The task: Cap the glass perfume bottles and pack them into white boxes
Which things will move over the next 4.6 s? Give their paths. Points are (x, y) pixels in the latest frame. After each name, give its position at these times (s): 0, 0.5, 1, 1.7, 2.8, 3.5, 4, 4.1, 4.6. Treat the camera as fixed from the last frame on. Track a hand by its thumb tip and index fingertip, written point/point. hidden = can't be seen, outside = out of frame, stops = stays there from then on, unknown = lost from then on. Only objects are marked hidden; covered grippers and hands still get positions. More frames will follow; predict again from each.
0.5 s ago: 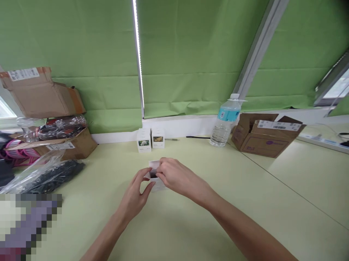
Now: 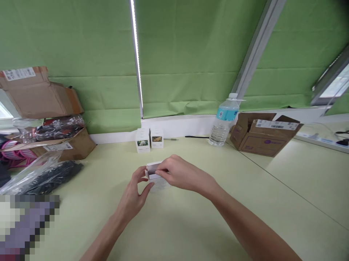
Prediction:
left hand: (151, 184)/(147, 168) (150, 183)/(150, 168) (151, 182)/(155, 172) (151, 172)/(146, 163) (153, 176)/(157, 169) (153, 180)/(157, 170) (153, 181)/(158, 172) stops
right hand: (162, 171)/(169, 184) (169, 170)/(171, 178) (170, 176)/(171, 181) (169, 163)/(168, 157) (169, 172)/(165, 171) (168, 172)/(173, 177) (174, 182)/(164, 167) (175, 183)/(164, 168) (165, 179)/(164, 166)

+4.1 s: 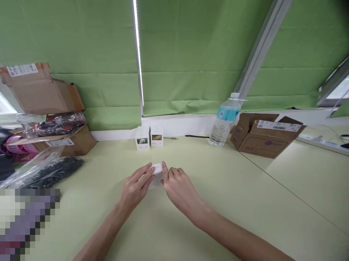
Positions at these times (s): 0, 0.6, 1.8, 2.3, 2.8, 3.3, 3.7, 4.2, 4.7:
white box with red flower picture: (156, 176) (157, 176) (156, 175) (155, 175) (158, 169) (158, 150) (157, 142) stops
left hand: (151, 179)/(157, 171) (151, 179)/(157, 170) (148, 175)/(147, 164) (153, 180)/(150, 172) (150, 178)/(148, 170) (149, 177)/(148, 181) stops
right hand: (173, 181)/(162, 166) (163, 176)/(162, 164) (155, 190)/(158, 169) (161, 185)/(160, 176) (163, 177)/(163, 171) (163, 157)/(164, 153) (160, 147)/(163, 150) (160, 151)/(165, 145) (162, 164)/(160, 165)

